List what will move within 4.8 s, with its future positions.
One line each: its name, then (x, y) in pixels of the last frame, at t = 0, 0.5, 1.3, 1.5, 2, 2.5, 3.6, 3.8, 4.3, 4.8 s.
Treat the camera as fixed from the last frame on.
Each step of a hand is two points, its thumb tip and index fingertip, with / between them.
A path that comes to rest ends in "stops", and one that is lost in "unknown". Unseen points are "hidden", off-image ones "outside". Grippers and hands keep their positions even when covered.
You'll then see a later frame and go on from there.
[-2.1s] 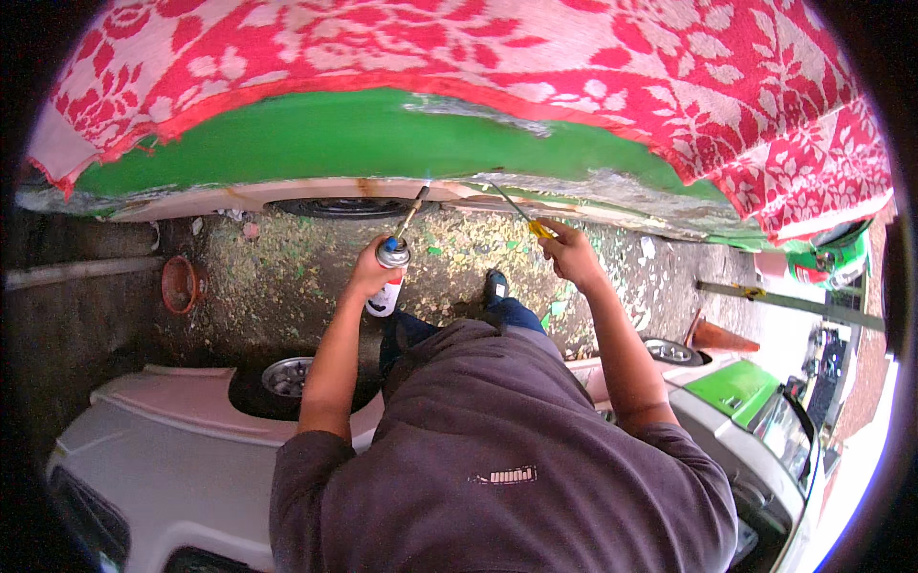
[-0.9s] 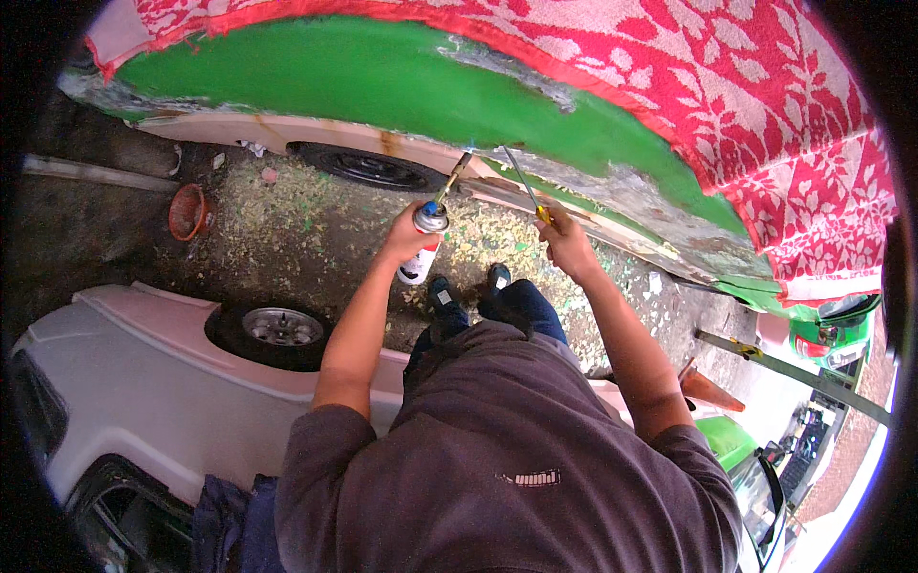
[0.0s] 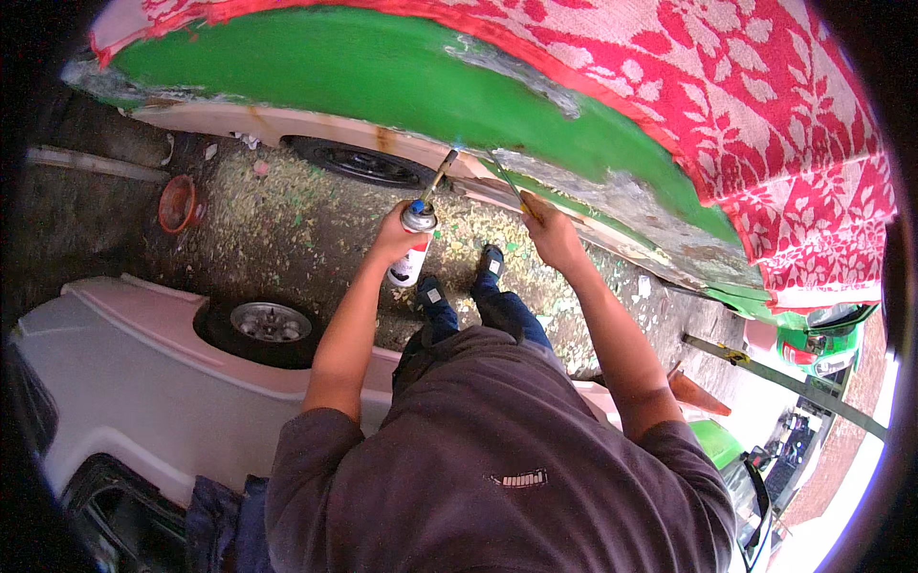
gas blowtorch with white canister: (419, 218) (426, 213) (431, 214) (413, 219) (401, 225) (403, 225) stops
yellow-handled metal scraper: (519, 196) (523, 194) (525, 200) (516, 194) (508, 195) stops
left hand: (428, 236)/(420, 208) (436, 232)/(431, 206) (438, 233)/(432, 205) (423, 238)/(415, 210) (411, 245)/(402, 215) (414, 245)/(404, 215) stops
right hand: (523, 215)/(524, 191) (533, 216)/(534, 193) (533, 223)/(534, 206) (522, 212)/(521, 195) (513, 212)/(511, 191) (516, 214)/(512, 194) stops

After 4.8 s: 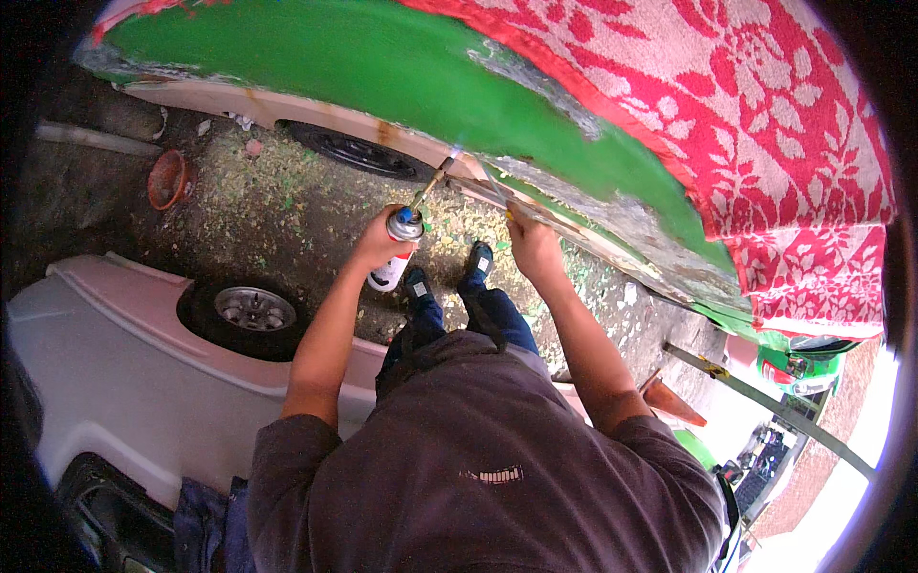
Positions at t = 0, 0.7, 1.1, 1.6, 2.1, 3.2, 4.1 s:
gas blowtorch with white canister: (404, 225) (422, 225) (438, 220) (439, 218) (435, 218) (411, 220) (418, 226)
yellow-handled metal scraper: (506, 208) (525, 212) (547, 227) (542, 234) (541, 226) (526, 217) (537, 219)
left hand: (414, 246)/(406, 213) (431, 246)/(425, 212) (442, 242)/(440, 207) (448, 239)/(443, 207) (445, 240)/(441, 207) (423, 243)/(417, 214) (425, 248)/(420, 215)
right hand: (512, 228)/(512, 208) (528, 235)/(529, 212) (552, 252)/(556, 231) (546, 260)/(551, 238) (544, 249)/(548, 228) (530, 237)/(530, 217) (538, 239)/(537, 219)

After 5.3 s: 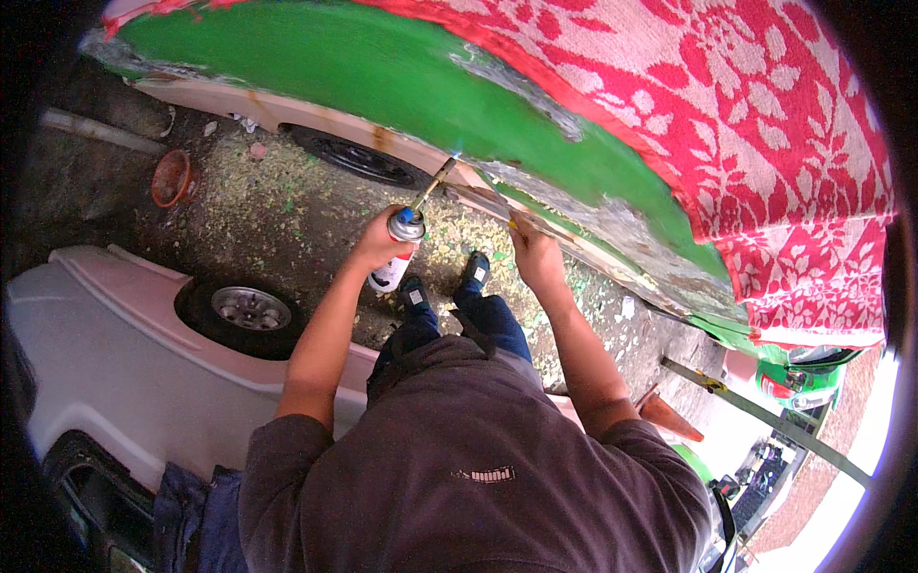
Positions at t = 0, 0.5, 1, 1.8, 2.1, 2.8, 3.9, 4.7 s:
gas blowtorch with white canister: (406, 226) (410, 230) (423, 240) (442, 226) (451, 225) (441, 220) (416, 232) (421, 238)
yellow-handled metal scraper: (509, 215) (522, 220) (548, 225) (553, 243) (556, 245) (548, 236) (540, 229) (538, 232)
left hand: (414, 247)/(410, 215) (416, 251)/(412, 218) (429, 261)/(427, 225) (448, 250)/(446, 215) (456, 248)/(454, 214) (449, 244)/(446, 212) (422, 255)/(419, 221) (426, 258)/(424, 222)
right hand: (516, 234)/(515, 214) (526, 241)/(528, 220) (553, 246)/(555, 225) (555, 264)/(559, 243) (558, 269)/(562, 249) (551, 254)/(554, 233) (543, 245)/(544, 223) (539, 252)/(542, 230)

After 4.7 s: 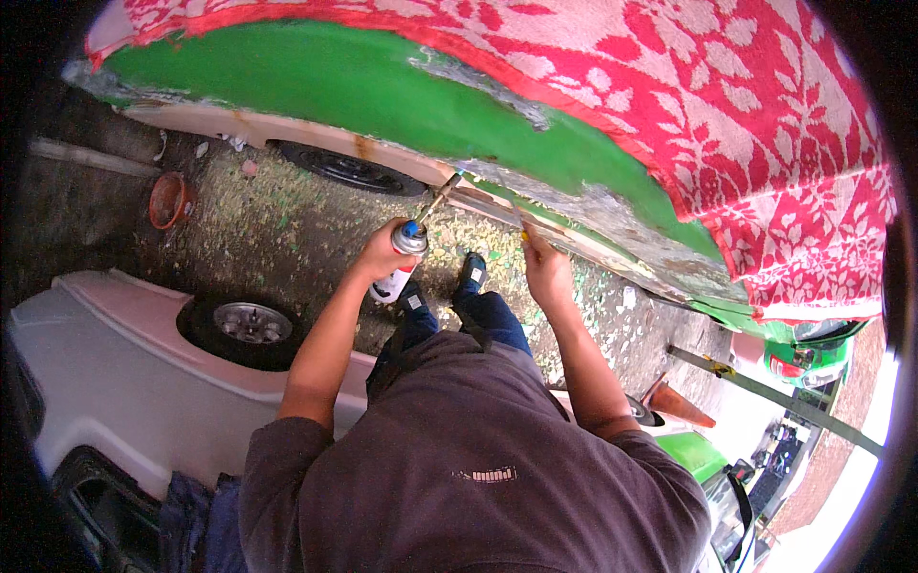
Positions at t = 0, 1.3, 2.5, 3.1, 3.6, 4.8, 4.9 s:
gas blowtorch with white canister: (409, 241) (398, 240) (397, 240) (393, 239) (397, 239) (461, 257) (475, 257)
yellow-handled metal scraper: (522, 225) (505, 211) (509, 212) (511, 211) (492, 205) (591, 264) (603, 274)
left hand: (415, 260)/(411, 225) (406, 260)/(401, 226) (406, 262)/(399, 227) (402, 257)/(396, 225) (406, 260)/(399, 226) (473, 269)/(461, 248) (488, 269)/(475, 247)
right hand: (525, 245)/(526, 223) (516, 233)/(516, 212) (517, 226)/(516, 208) (519, 225)/(517, 209) (504, 219)/(502, 204) (600, 286)/(598, 266) (613, 292)/(611, 273)

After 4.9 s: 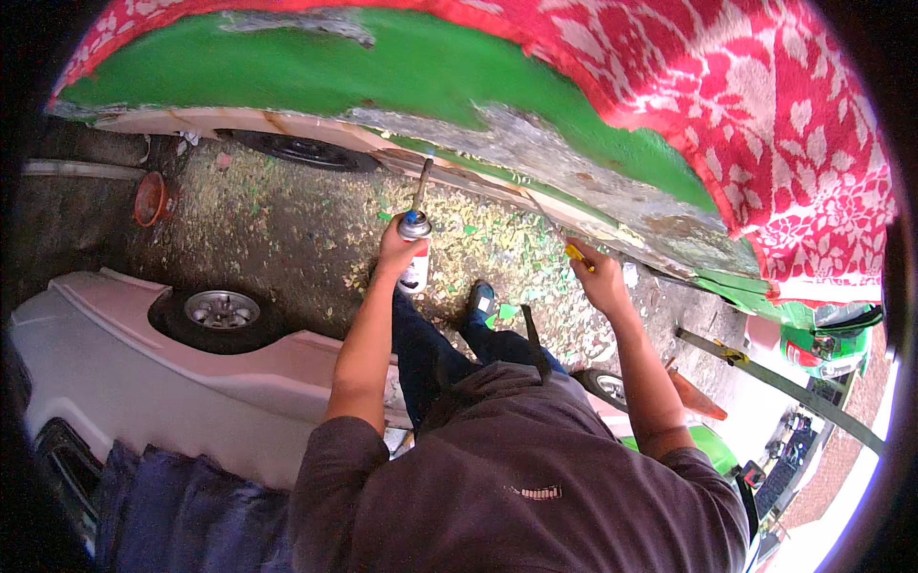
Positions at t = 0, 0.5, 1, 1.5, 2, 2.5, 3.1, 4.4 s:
gas blowtorch with white canister: (415, 228) (439, 235) (463, 239) (461, 239) (488, 243) (490, 244) (499, 244) (541, 255)
yellow-handled metal scraper: (561, 238) (584, 276) (585, 292) (585, 313) (604, 311) (611, 307) (618, 306) (626, 319)
left hand: (430, 241)/(415, 217) (454, 245)/(440, 224) (474, 252)/(465, 225) (469, 252)/(464, 228) (496, 257)/(492, 233) (501, 261)/(491, 235) (509, 260)/(501, 235) (546, 272)/(545, 246)
right hand: (574, 261)/(571, 237) (594, 300)/(594, 280) (591, 319)/(593, 300) (587, 338)/(591, 321) (606, 336)/(610, 319) (614, 329)/(617, 311) (621, 329)/(623, 311) (626, 341)/(629, 326)

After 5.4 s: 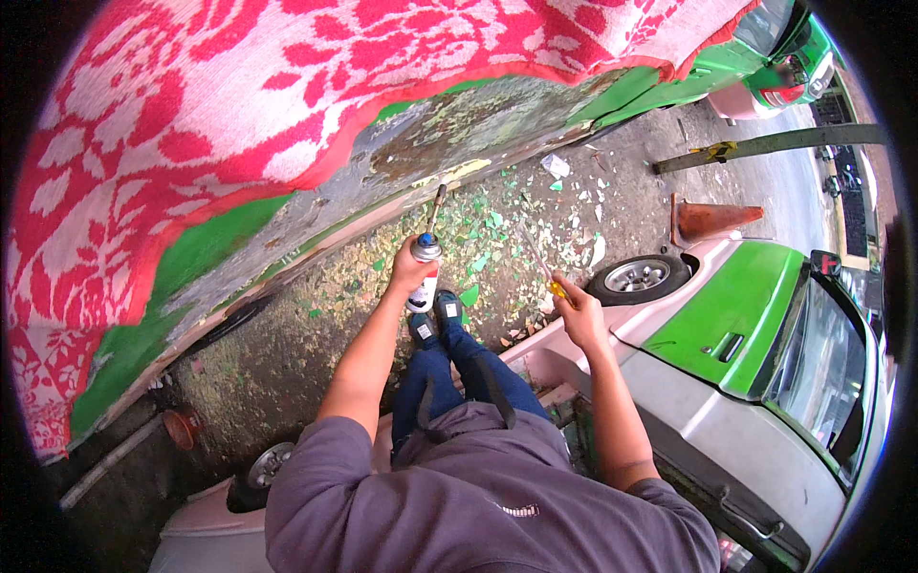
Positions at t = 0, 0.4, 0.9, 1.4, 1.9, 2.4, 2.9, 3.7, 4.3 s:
gas blowtorch with white canister: (426, 251) (431, 242) (447, 238) (455, 232) (456, 233) (465, 231) (464, 231) (457, 239) (447, 243)
yellow-handled metal scraper: (548, 272) (570, 276) (586, 235) (587, 230) (585, 229) (589, 228) (591, 228) (585, 229) (573, 228)
left hand: (438, 262)/(426, 241) (443, 253)/(433, 234) (459, 248)/(444, 231) (468, 242)/(453, 225) (470, 242)/(453, 224) (479, 240)/(461, 222) (476, 239)/(463, 224) (472, 248)/(453, 231) (463, 252)/(444, 235)
right hand: (555, 298)/(556, 277) (575, 304)/(578, 286) (595, 256)/(593, 238) (598, 251)/(594, 236) (597, 250)/(593, 234) (600, 248)/(596, 233) (602, 246)/(598, 232) (596, 248)/(592, 232) (586, 248)/(581, 231)

